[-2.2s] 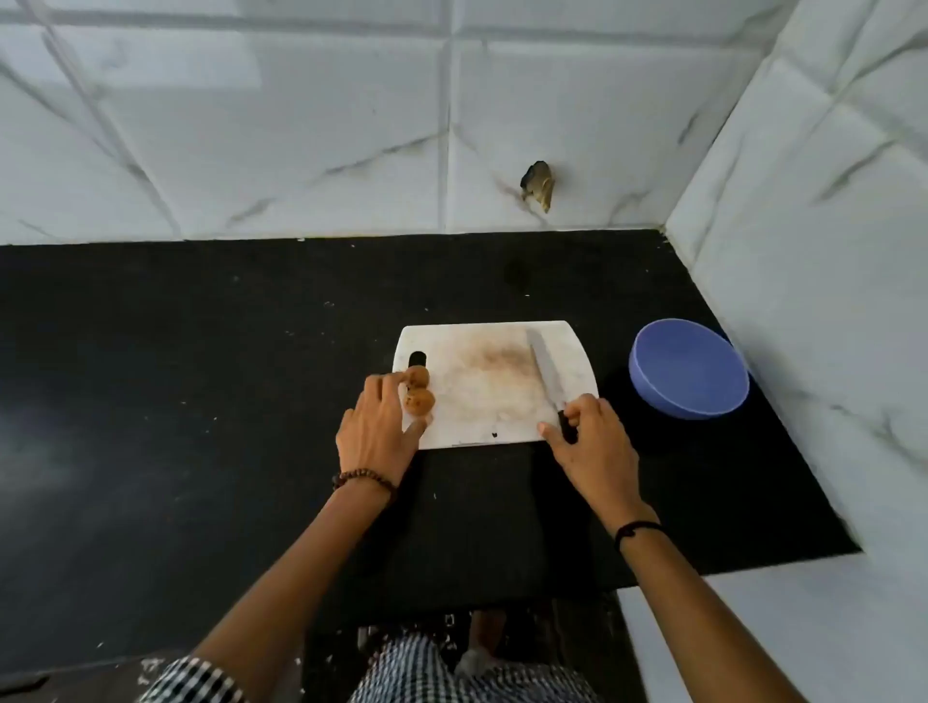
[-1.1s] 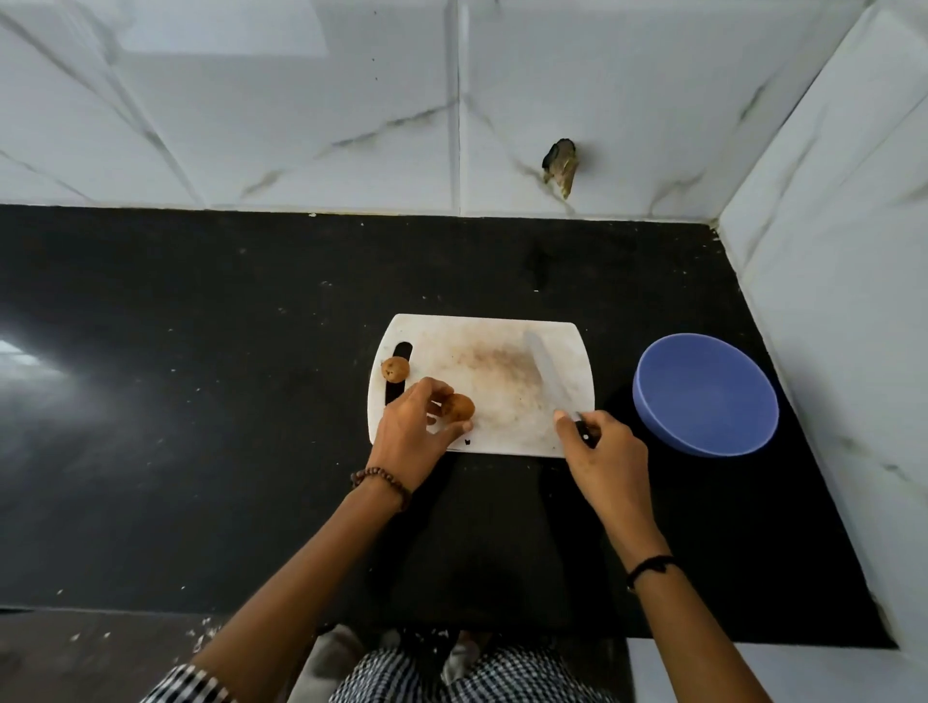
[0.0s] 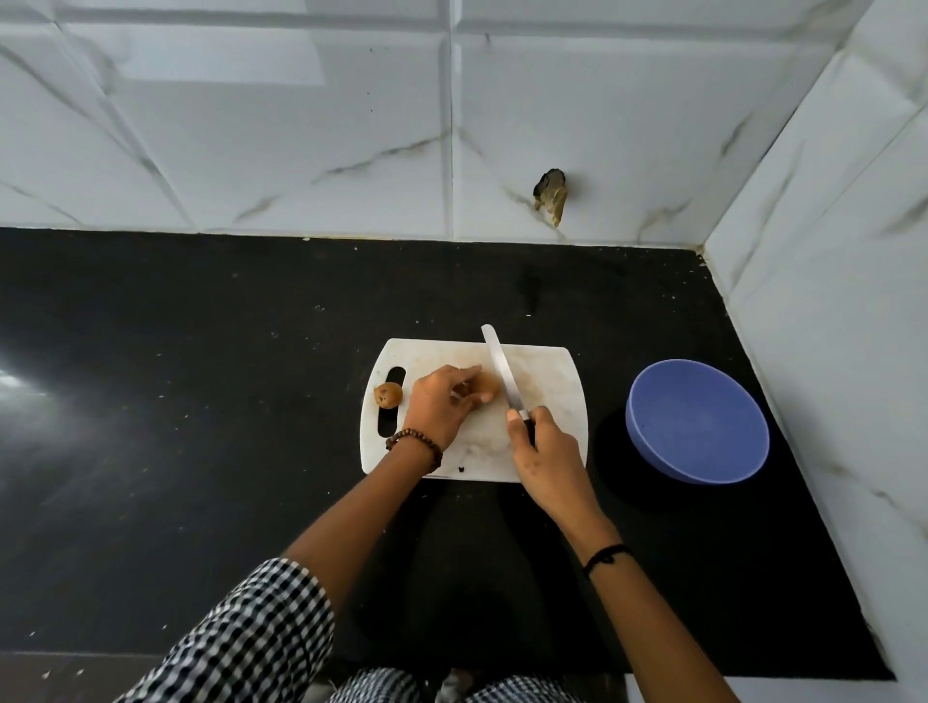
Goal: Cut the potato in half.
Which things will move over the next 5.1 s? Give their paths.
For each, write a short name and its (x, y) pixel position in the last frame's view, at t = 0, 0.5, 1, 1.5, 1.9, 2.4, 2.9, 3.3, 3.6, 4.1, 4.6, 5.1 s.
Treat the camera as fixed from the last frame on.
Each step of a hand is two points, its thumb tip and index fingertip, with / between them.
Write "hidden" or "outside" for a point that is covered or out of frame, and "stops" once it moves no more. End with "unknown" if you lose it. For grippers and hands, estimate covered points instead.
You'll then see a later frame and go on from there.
black-handled knife: (510, 386) (495, 384) (497, 386) (491, 374) (490, 398) (512, 449) (529, 402) (486, 340) (495, 320) (416, 310) (493, 322) (506, 396)
small brown potato: (486, 384) (477, 383) (481, 383) (479, 381) (483, 384) (484, 385) (460, 390) (447, 396) (452, 394) (454, 396) (470, 400) (483, 403)
potato half: hidden hidden hidden hidden hidden hidden (486, 387) (487, 384) (484, 373) (430, 354) stops
left hand: (489, 394)/(479, 366) (487, 396)/(482, 374) (488, 392)/(480, 373) (486, 390)/(481, 374) (482, 390)/(477, 375) (484, 389)/(474, 373) (466, 400)/(461, 379) (455, 403)/(445, 382) (464, 401)/(451, 378) (464, 403)/(454, 375) (459, 410)/(467, 378) (483, 409)/(477, 389)
right hand: (510, 408)/(515, 425) (496, 414)/(504, 429) (495, 422)/(507, 432) (487, 398)/(502, 395) (492, 420)/(501, 421) (519, 488)/(530, 500) (511, 453)/(537, 457) (484, 392)/(500, 375) (473, 386)/(502, 365) (418, 364)/(440, 348) (480, 371)/(499, 372) (501, 416)/(503, 445)

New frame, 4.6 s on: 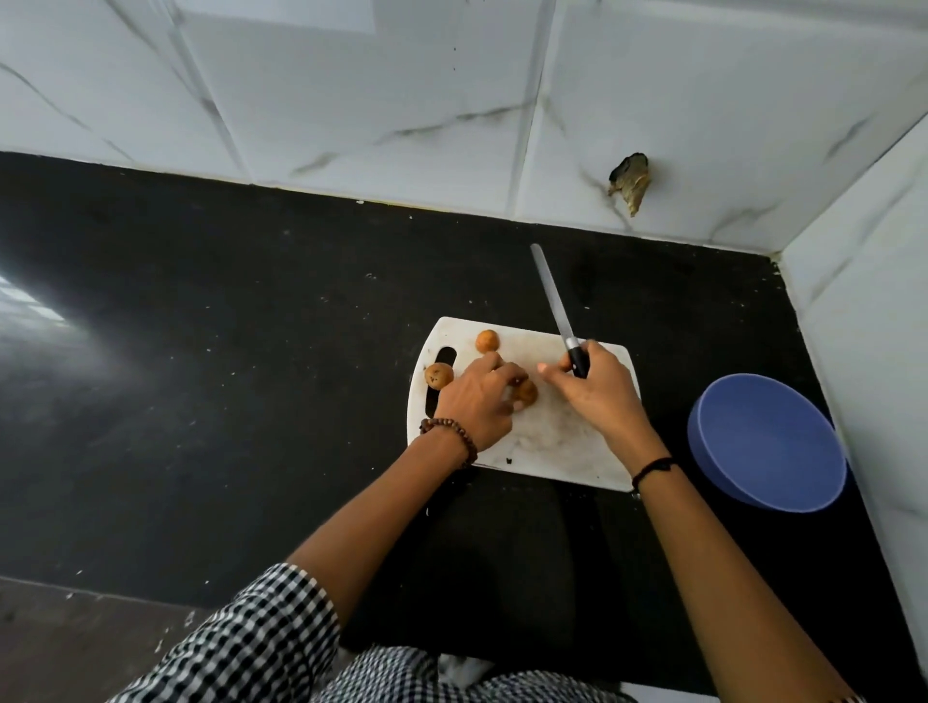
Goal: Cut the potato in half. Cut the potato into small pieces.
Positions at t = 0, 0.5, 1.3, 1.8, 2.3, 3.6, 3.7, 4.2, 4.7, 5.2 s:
black-handled knife: (560, 313) (567, 393) (551, 398) (545, 394) (561, 447) (549, 311) (534, 284) (565, 304) (581, 396) (560, 411)
small brown potato: (525, 391) (539, 397) (537, 396) (540, 396) (540, 397) (520, 411) (518, 409) (531, 409) (544, 408) (548, 408)
potato wedge: hidden hidden hidden hidden hidden (531, 368) (521, 345) (509, 336) stops
left hand: (513, 401)/(523, 368) (539, 403)/(533, 381) (539, 399)/(536, 388) (530, 396)/(536, 388) (532, 396)/(534, 384) (525, 419)/(514, 402) (518, 419)/(513, 402) (534, 416)/(525, 406) (537, 418)/(538, 394) (542, 411)/(541, 397)
right hand: (540, 363)/(559, 367) (561, 414)/(558, 444) (548, 425)/(553, 447) (545, 420)/(553, 439) (561, 474)/(571, 495) (527, 367)/(552, 356) (521, 344)/(542, 332) (552, 357)/(563, 350) (567, 428)/(571, 447) (564, 440)/(565, 468)

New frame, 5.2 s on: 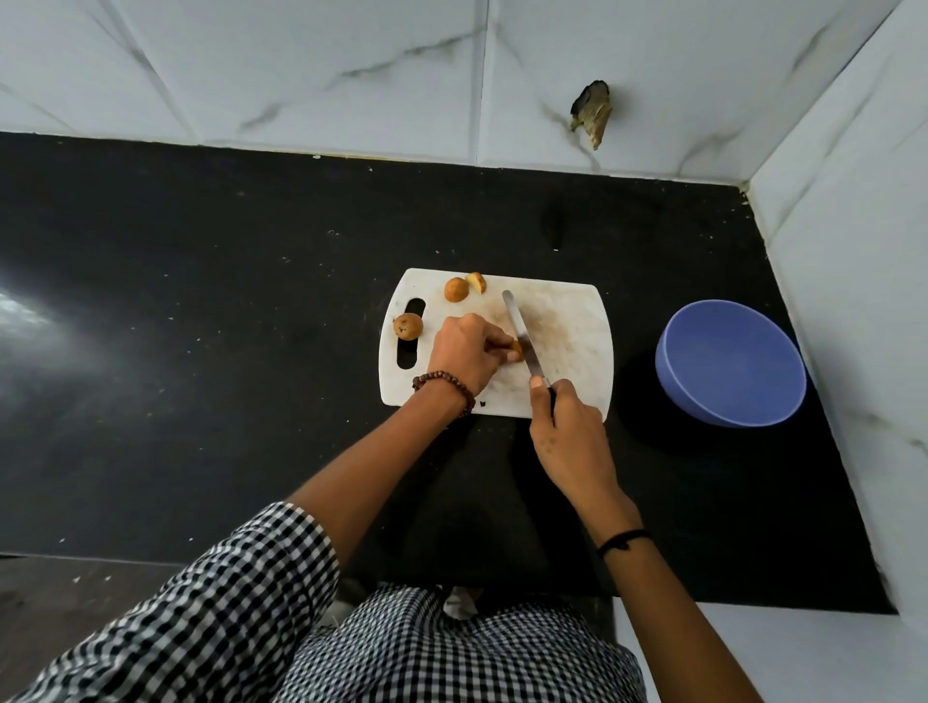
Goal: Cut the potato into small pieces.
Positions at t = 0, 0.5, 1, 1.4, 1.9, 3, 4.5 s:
black-handled knife: (528, 349) (523, 340) (525, 367) (544, 404) (569, 340) (568, 291) (538, 367)
small brown potato: (518, 349) (515, 348) (513, 348) (509, 348) (498, 359) (531, 350) (533, 349)
left hand: (512, 353)/(510, 339) (511, 350)/(510, 340) (510, 351)/(510, 339) (515, 352)/(511, 336) (503, 366)/(497, 354) (531, 355)/(528, 348) (524, 352)/(523, 345)
right hand: (532, 377)/(536, 404) (524, 364)/(527, 392) (523, 397)/(533, 418) (554, 443)/(561, 467) (541, 393)/(564, 398) (564, 320)/(558, 350) (537, 395)/(546, 412)

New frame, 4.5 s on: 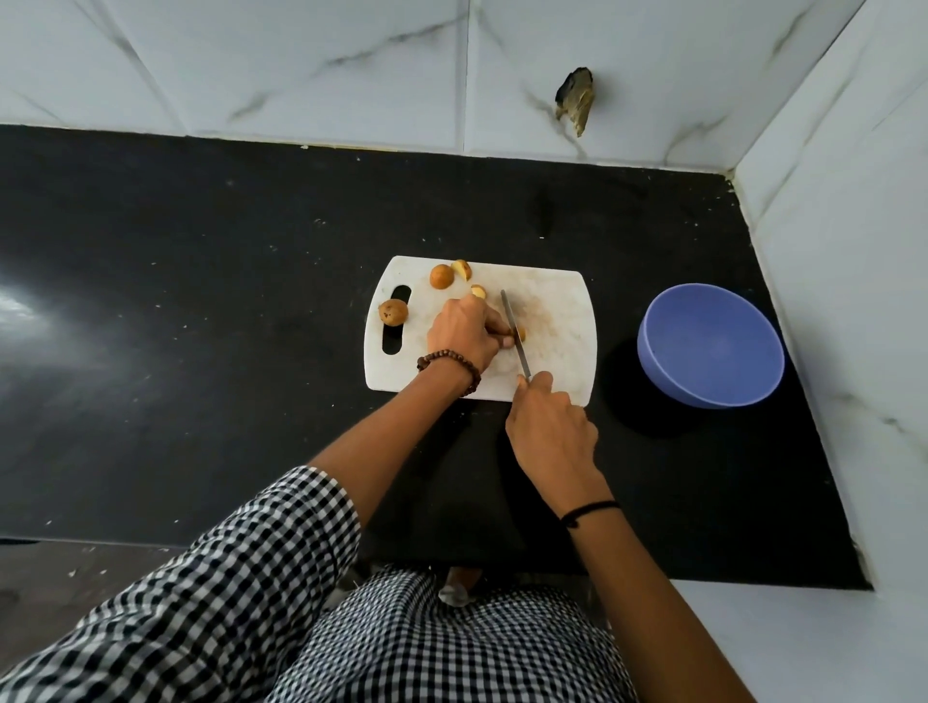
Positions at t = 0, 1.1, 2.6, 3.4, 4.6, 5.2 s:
black-handled knife: (521, 351) (557, 364) (538, 231) (523, 255) (517, 341) (515, 339)
small brown potato: (516, 333) (513, 333) hidden (562, 291) stops
thin potato slice: (478, 291) (478, 291) (479, 290) (499, 321) (500, 327) (503, 329)
left hand: (507, 337)/(507, 330) (514, 332)/(515, 323) (469, 284)/(470, 267) (487, 325)/(494, 313) (493, 325)/(494, 317) (498, 324)/(499, 318)
right hand: (518, 377)/(529, 396) (558, 387)/(559, 425) (535, 287)/(545, 274) (506, 320)/(520, 305) (520, 365)/(520, 395) (519, 363)/(515, 400)

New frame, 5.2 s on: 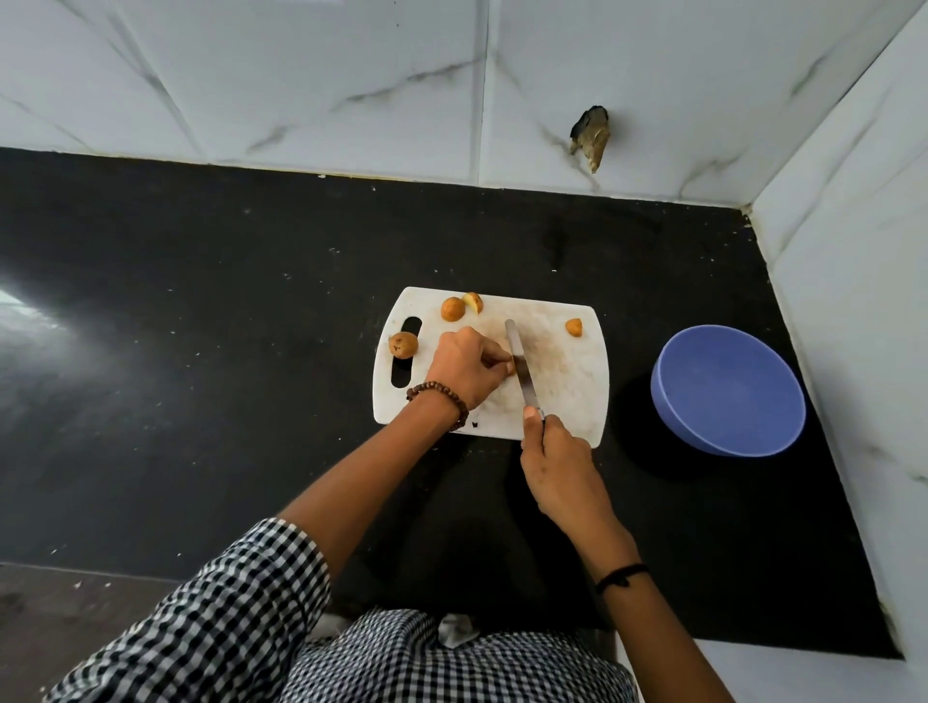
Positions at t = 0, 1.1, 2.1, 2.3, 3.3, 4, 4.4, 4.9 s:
black-handled knife: (525, 378) (554, 441) (563, 286) (613, 278) (542, 282) (536, 348) (520, 378) (512, 376)
potato wedge: (474, 302) (474, 302) (474, 302) (474, 302) hidden (509, 365) stops
thin potato slice: (513, 367) (513, 366) (532, 358) (578, 338) hidden (586, 344) stops
left hand: (508, 361)/(509, 354) (504, 365)/(506, 358) (525, 353)/(531, 347) (568, 340)/(573, 325) (501, 303)/(502, 291) (507, 360)/(507, 349) stops
right hand: (529, 404)/(524, 440) (563, 472)/(567, 514) (540, 353)/(563, 331) (585, 340)/(603, 328) (522, 336)/(536, 334) (532, 375)/(525, 407) (520, 406)/(516, 438) (508, 410)/(521, 427)

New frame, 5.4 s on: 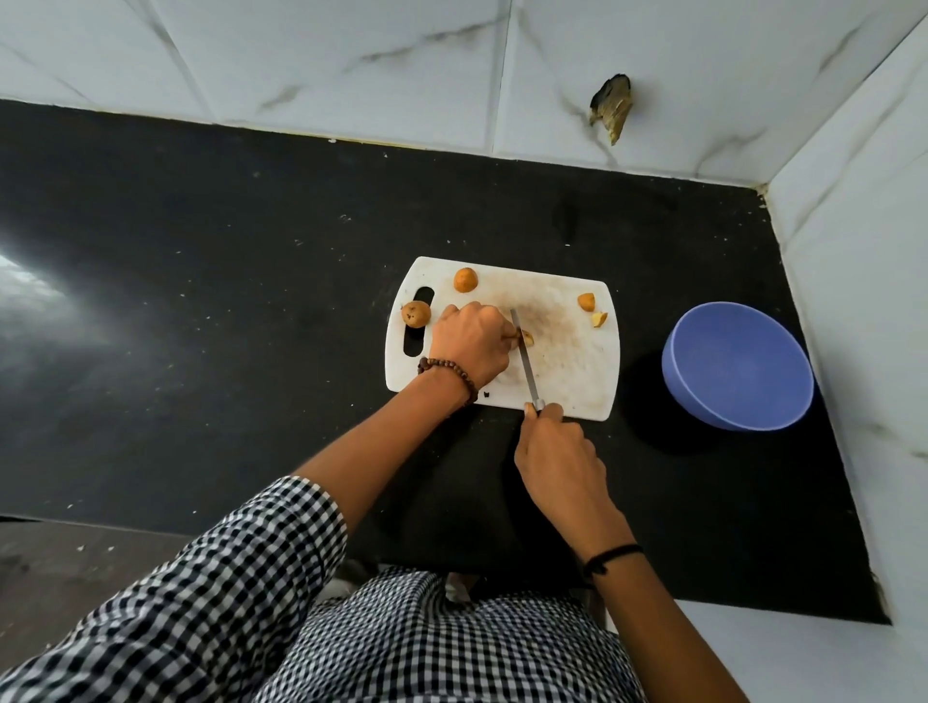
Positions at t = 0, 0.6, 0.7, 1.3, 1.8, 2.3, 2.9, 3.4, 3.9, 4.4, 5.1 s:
black-handled knife: (529, 374) (562, 399) (562, 389) (535, 341) (574, 345) (555, 364) (545, 356) (546, 371) (558, 417) (588, 423) (576, 345)
potato wedge: (523, 338) (523, 339) (523, 340) (525, 338) (540, 360) stops
left hand: (509, 328)/(513, 322) (516, 335)/(518, 320) (513, 338)/(511, 328) (510, 350)/(504, 341) (541, 360)/(539, 353) (535, 355)/(540, 348) (534, 358)/(538, 349) (535, 355)/(537, 348) (536, 356)/(538, 348) (534, 357)/(540, 346) (546, 367)/(542, 358)
right hand: (527, 407)/(540, 423) (564, 433)/(566, 471) (564, 421)/(567, 462) (527, 365)/(535, 388) (572, 377)/(563, 402) (548, 391)/(551, 408) (535, 400)/(542, 403) (535, 402)/(538, 417) (551, 450)/(559, 469) (593, 451)/(599, 469) (563, 378)/(576, 388)

